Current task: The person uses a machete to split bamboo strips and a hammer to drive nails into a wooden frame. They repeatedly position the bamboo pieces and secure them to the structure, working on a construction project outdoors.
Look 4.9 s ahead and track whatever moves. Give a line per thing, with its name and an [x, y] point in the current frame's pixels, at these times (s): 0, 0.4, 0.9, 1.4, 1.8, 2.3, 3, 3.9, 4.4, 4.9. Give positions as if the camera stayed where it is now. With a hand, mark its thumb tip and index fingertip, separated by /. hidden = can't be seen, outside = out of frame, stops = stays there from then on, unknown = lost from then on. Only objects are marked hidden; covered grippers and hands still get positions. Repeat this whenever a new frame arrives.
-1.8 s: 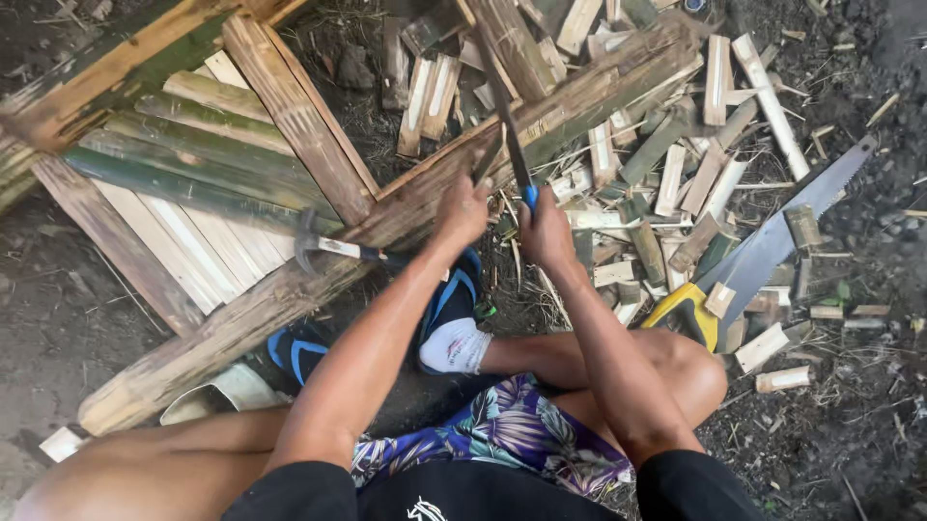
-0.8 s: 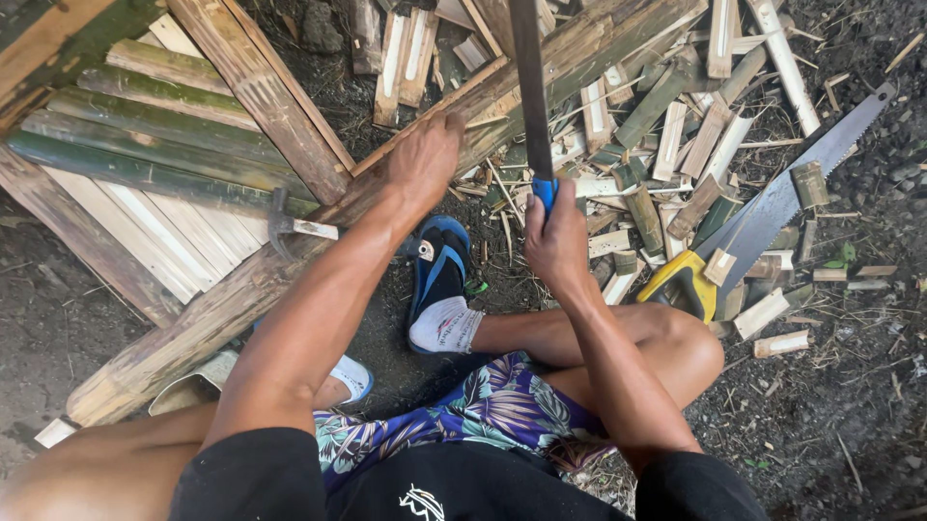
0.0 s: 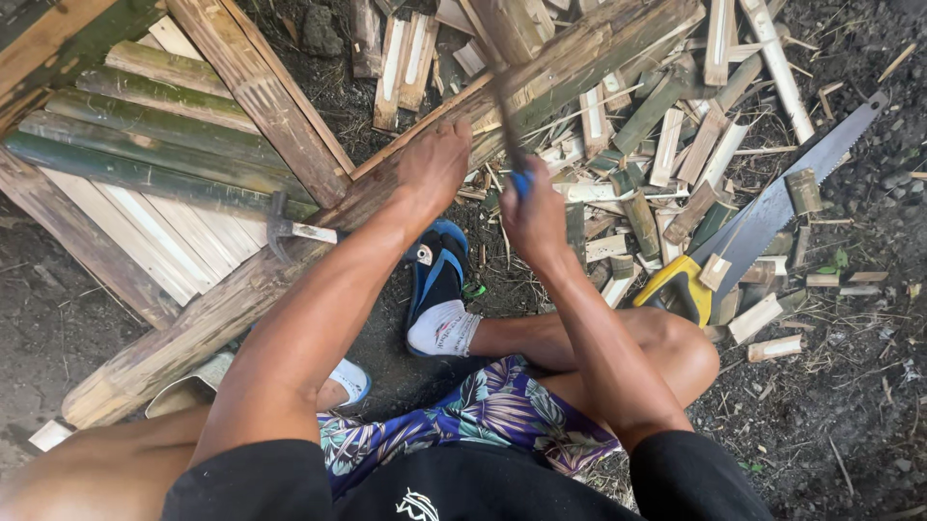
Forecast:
machete with blue handle: [508, 123] [536, 98] [516, 104] [480, 108] [539, 138] [545, 155] stops
claw hammer: [324, 234] [324, 234] [324, 234] [324, 234] [324, 234] [324, 234] [324, 234] [337, 264] [286, 160] [247, 85]
short green bamboo piece: [478, 127] [479, 125] [474, 129] [470, 118] [247, 47] [155, 26] [154, 42] stops
left hand: [451, 144]/[452, 135] [445, 140]/[450, 136] [456, 127]/[447, 142] [444, 140]/[452, 129] [254, 74]/[225, 48] [175, 38]/[149, 2] [118, 341]/[115, 327] [227, 410]/[224, 411] [162, 228]/[146, 218] [212, 48]/[211, 47]
right hand: [516, 184]/[530, 172] [529, 176]/[543, 157] [518, 183]/[531, 164] [511, 180]/[524, 168] [512, 214]/[533, 218] [320, 80]/[324, 73] [221, 138]/[206, 111] [350, 267]/[353, 244] [308, 176]/[306, 146] [304, 120]/[264, 62]

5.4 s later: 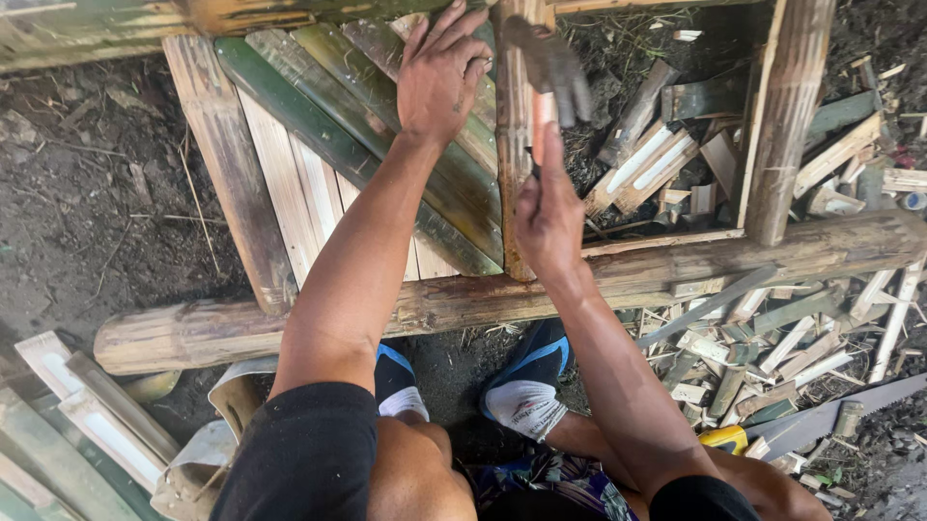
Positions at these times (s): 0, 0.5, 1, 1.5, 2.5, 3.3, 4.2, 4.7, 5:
claw hammer: [543, 145] [524, 136] [521, 145] [510, 209] [515, 155] [536, 112] [513, 109] [549, 108] [520, 97]
left hand: [476, 64]/[482, 62] [455, 59]/[472, 28] [446, 78]/[464, 23] [255, 432]/[250, 422] [280, 328]/[270, 315] [475, 26]/[470, 31] [445, 36]/[438, 47] [440, 26]/[439, 33] [441, 34]/[438, 39]
right hand: [537, 179]/[556, 127] [526, 183]/[544, 129] [520, 181]/[532, 130] [506, 233]/[526, 188] [521, 191]/[527, 131] [531, 153]/[551, 96] [515, 141]/[536, 76] [526, 155]/[560, 106] [501, 141]/[532, 91]

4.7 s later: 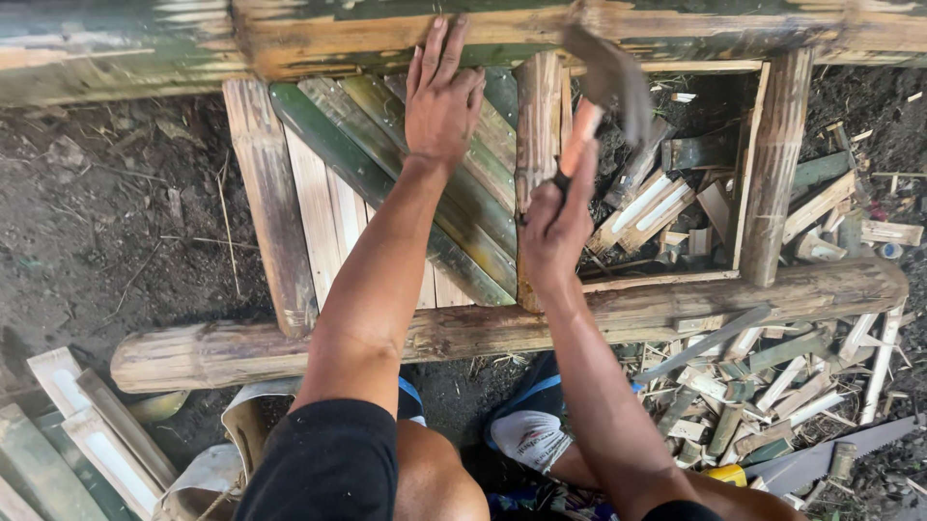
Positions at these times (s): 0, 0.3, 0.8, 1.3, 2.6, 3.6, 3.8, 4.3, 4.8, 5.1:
machete with blue handle: [692, 349] [692, 349] [692, 349] [692, 349] [692, 349] [692, 349] [703, 357] [761, 385] [763, 336] [908, 438]
claw hammer: [574, 152] [552, 141] [563, 180] [561, 236] hidden [623, 267] stops
long green bamboo strip: [75, 519] [75, 519] [75, 519] [75, 519] outside [423, 234] [489, 238] [520, 219] [519, 224] [522, 236]
left hand: [479, 76]/[477, 82] [480, 83]/[475, 87] [403, 186]/[403, 168] outside outside [403, 222]/[395, 211] [572, 235]/[559, 201] [711, 325]/[703, 312] [696, 331]/[684, 320] [697, 334]/[688, 322]
right hand: [553, 191]/[588, 152] [534, 178]/[568, 138] [553, 234]/[568, 200] [548, 275]/[546, 253] [421, 400]/[412, 376] [647, 388]/[660, 374] [634, 381]/[666, 385] [701, 426]/[715, 427] [736, 384]/[749, 378] [838, 469]/[862, 461]

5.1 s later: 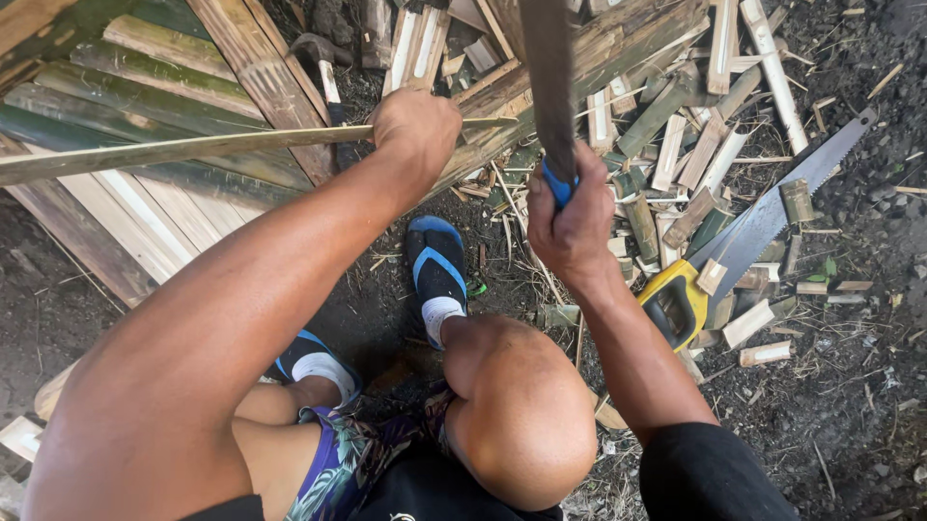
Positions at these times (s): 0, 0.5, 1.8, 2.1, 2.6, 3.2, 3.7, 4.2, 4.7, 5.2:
machete with blue handle: [550, 101] [544, 89] [382, 138] [332, 191] [344, 178] [347, 186] [358, 191] [365, 215] [352, 212] [406, 179]
long green bamboo strip: [246, 142] [240, 167] [237, 220] [238, 199] [231, 214] [238, 214] [252, 216] [259, 221] [240, 220] [224, 211]
left hand: [426, 136]/[425, 130] [425, 134]/[425, 134] [147, 197]/[148, 189] [159, 193]/[156, 191] [230, 225]/[237, 187] [232, 230]/[237, 190] [237, 231]/[233, 187] [225, 223]/[236, 188] [227, 225]/[232, 190] [216, 222]/[228, 189]
right hand: [540, 180]/[560, 157] [533, 165]/[555, 145] [417, 229]/[428, 221] [386, 254]/[388, 241] [392, 253]/[396, 241] [397, 264]/[399, 253] [420, 222]/[428, 209] [418, 199]/[427, 174] [407, 198]/[412, 167] [460, 168]/[466, 137]

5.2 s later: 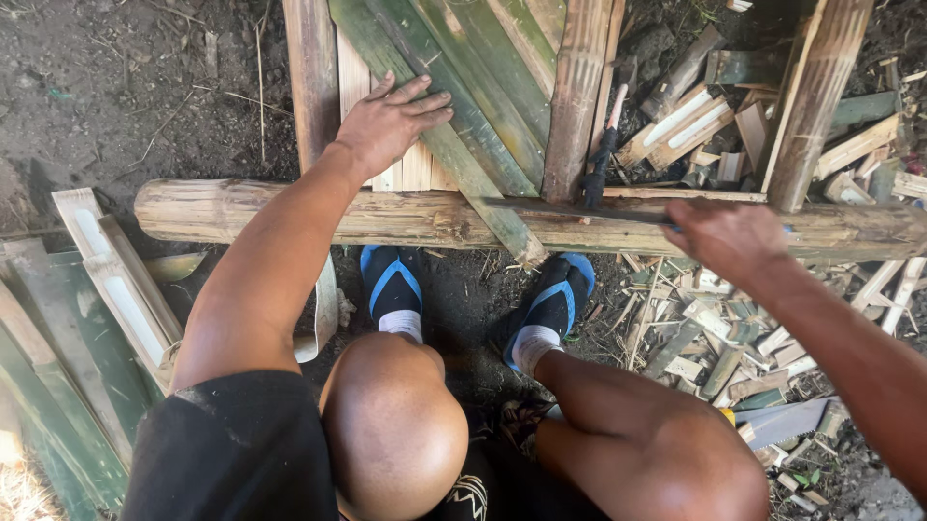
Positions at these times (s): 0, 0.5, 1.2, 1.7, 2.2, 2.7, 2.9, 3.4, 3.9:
machete with blue handle: [608, 214] [760, 231] [845, 287] [737, 213] [721, 224] [708, 228] [697, 252] [719, 258] [719, 258]
long green bamboo strip: [439, 133] [513, 164] [705, 269] [708, 267] [691, 268] [555, 230] [380, 110] [404, 91] [398, 80]
left hand: [417, 135]/[448, 113] [488, 184]/[516, 135] [641, 303]/[643, 276] [647, 304]/[643, 269] [636, 309]/[628, 281] [565, 256]/[582, 206] [412, 169]/[455, 134] [395, 115]/[442, 114] [403, 122]/[441, 111]
right hand: [667, 240]/[684, 218] [755, 330]/[781, 324] [769, 340]/[803, 337] [704, 278]/[722, 279] [704, 281]/[722, 282] [664, 279]/[675, 273] [642, 295]/[656, 297] [628, 225]/[634, 213] [455, 174]/[477, 149]

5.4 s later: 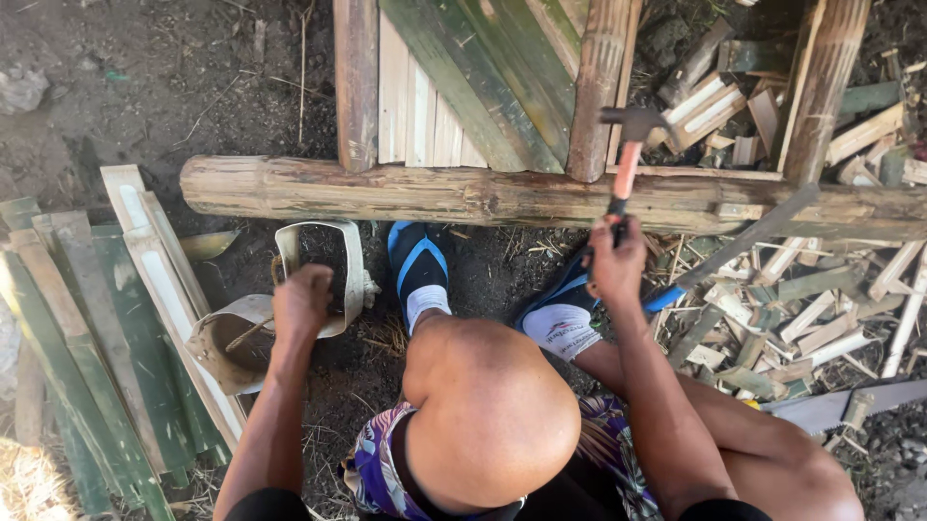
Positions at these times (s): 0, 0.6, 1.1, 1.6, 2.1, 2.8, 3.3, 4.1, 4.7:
claw hammer: [620, 195] [576, 226] [555, 193] [545, 190] [568, 187] [561, 199] [530, 216] [502, 156] [463, 75]
left hand: [320, 270]/[325, 266] [507, 168]/[505, 157] [507, 164]/[503, 157] [504, 169]/[499, 136] [478, 145]/[502, 129] [482, 144]/[502, 124] [328, 227]/[327, 227] [335, 240]/[332, 242] outside
right hand: [597, 222]/[607, 224] [576, 248]/[590, 212] [559, 226]/[566, 172] [551, 230]/[553, 168] [565, 215]/[576, 165] [556, 232]/[562, 193] [525, 235]/[530, 195] [497, 176]/[502, 130] [467, 110]/[460, 49]

